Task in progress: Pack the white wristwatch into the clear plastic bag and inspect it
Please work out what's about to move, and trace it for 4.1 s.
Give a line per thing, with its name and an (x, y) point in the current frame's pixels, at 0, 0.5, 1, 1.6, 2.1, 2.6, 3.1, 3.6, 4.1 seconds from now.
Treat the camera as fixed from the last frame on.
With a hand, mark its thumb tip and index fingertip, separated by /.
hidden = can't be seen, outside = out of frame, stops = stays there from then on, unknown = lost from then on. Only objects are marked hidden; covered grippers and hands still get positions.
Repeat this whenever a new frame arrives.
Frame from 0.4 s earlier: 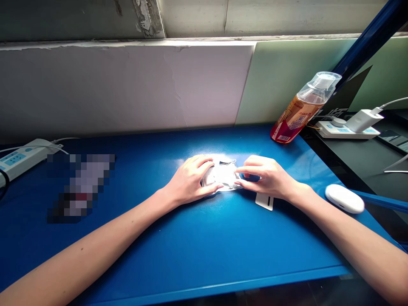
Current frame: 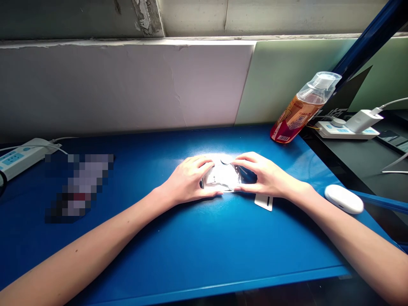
left hand: (223, 196)/(216, 168) (208, 198)/(212, 164) (208, 198)/(213, 164) (211, 192)/(214, 169) (206, 169)/(211, 166) (210, 172)/(215, 163) (216, 195)/(218, 164) (212, 197)/(211, 163) (211, 198)/(211, 164)
right hand: (235, 190)/(230, 166) (237, 190)/(232, 163) (238, 194)/(230, 164) (238, 189)/(230, 164) (240, 178)/(234, 169) (237, 170)/(235, 166) (238, 174)/(232, 163) (237, 190)/(228, 165) (236, 193)/(228, 164)

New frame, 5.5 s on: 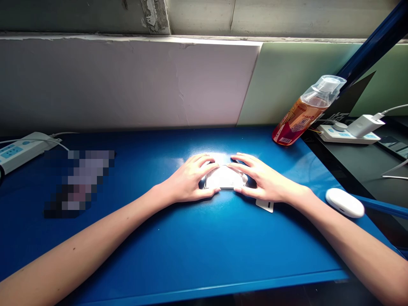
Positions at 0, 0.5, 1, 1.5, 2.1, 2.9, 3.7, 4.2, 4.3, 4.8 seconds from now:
left hand: (218, 192)/(221, 169) (218, 191)/(212, 163) (220, 193)/(212, 163) (219, 192)/(220, 165) (219, 195)/(221, 169) (218, 194)/(222, 170) (216, 191)/(222, 170) (216, 192)/(222, 171) (217, 193)/(221, 171) (214, 187)/(217, 166)
right hand: (235, 191)/(228, 167) (236, 191)/(233, 161) (237, 187)/(236, 155) (235, 191)/(231, 162) (241, 178)/(233, 151) (243, 180)/(231, 171) (242, 179)/(233, 171) (243, 179)/(236, 173) (247, 177)/(239, 171) (245, 171)/(242, 172)

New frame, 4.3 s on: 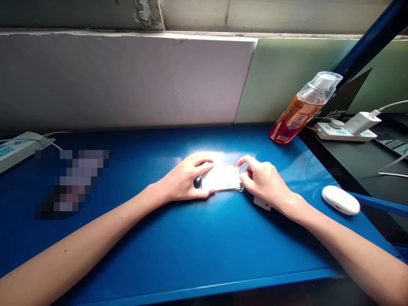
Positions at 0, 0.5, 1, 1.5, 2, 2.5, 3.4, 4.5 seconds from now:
left hand: (213, 192)/(217, 170) (210, 186)/(213, 165) (213, 190)/(215, 164) (213, 190)/(215, 167) (212, 192)/(216, 167) (209, 185)/(212, 163) stops
right hand: (244, 175)/(235, 169) (242, 170)/(239, 170) (234, 175)/(233, 173) (233, 179)/(232, 180) (232, 180)/(234, 182) (238, 173)/(236, 170) (234, 178)/(230, 171) (238, 173)/(231, 166)

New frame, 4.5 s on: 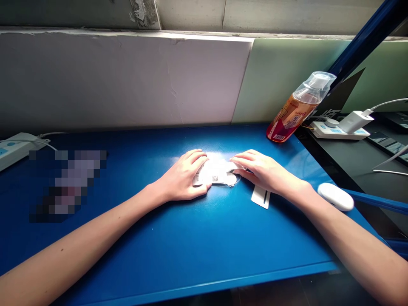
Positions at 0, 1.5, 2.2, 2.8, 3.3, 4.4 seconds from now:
clear plastic bag with white label: (214, 172) (221, 173) (212, 169) (201, 165) stops
white wristwatch: (232, 167) (230, 170) (246, 164) (220, 147) (215, 147) (218, 145)
left hand: (209, 185)/(211, 162) (220, 181)/(224, 165) (231, 185)/(234, 194) (234, 174)/(255, 187) (229, 168)/(244, 175) (227, 168)/(244, 185)
right hand: (236, 172)/(229, 165) (235, 176)/(223, 167) (240, 171)/(240, 170) (219, 113)/(202, 143) (213, 128)/(190, 135) (213, 130)/(190, 140)

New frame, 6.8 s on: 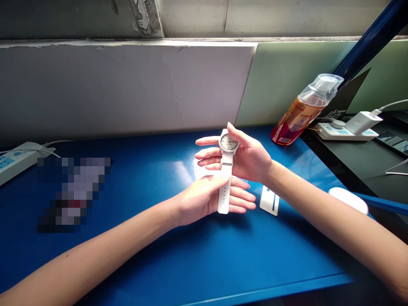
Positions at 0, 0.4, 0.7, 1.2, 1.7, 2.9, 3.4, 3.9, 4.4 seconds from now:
left hand: (232, 173)/(251, 187) (231, 172)/(252, 188) (232, 173)/(253, 188) (231, 174)/(253, 188) (234, 171)/(240, 179) (238, 180)/(250, 186) (234, 179)/(248, 185) (235, 180)/(249, 186) (237, 181)/(250, 187)
right hand: (225, 125)/(199, 144) (226, 123)/(198, 143) (229, 122)/(197, 144) (227, 129)/(196, 140) (220, 129)/(215, 134) (228, 125)/(200, 145) (215, 159)/(199, 147) (216, 161)/(200, 148) (221, 162)/(201, 146)

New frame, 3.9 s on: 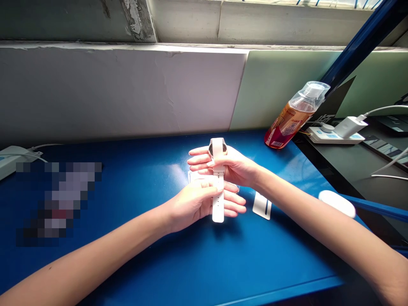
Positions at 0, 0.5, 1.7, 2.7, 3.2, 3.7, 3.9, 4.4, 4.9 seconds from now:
white wristwatch: (218, 155) (220, 155) (228, 134) (215, 173) (221, 169) stops
left hand: (228, 185)/(242, 191) (230, 187)/(243, 193) (198, 155)/(228, 170) (235, 186)/(245, 197) (234, 182)/(239, 192) (231, 179)/(237, 191) stops
right hand: (209, 166)/(193, 153) (214, 167)/(193, 151) (229, 123)/(227, 128) (210, 154)/(194, 166) (224, 131)/(196, 147) (227, 123)/(193, 146) (230, 123)/(192, 144) (230, 123)/(191, 144) (227, 125)/(193, 145)

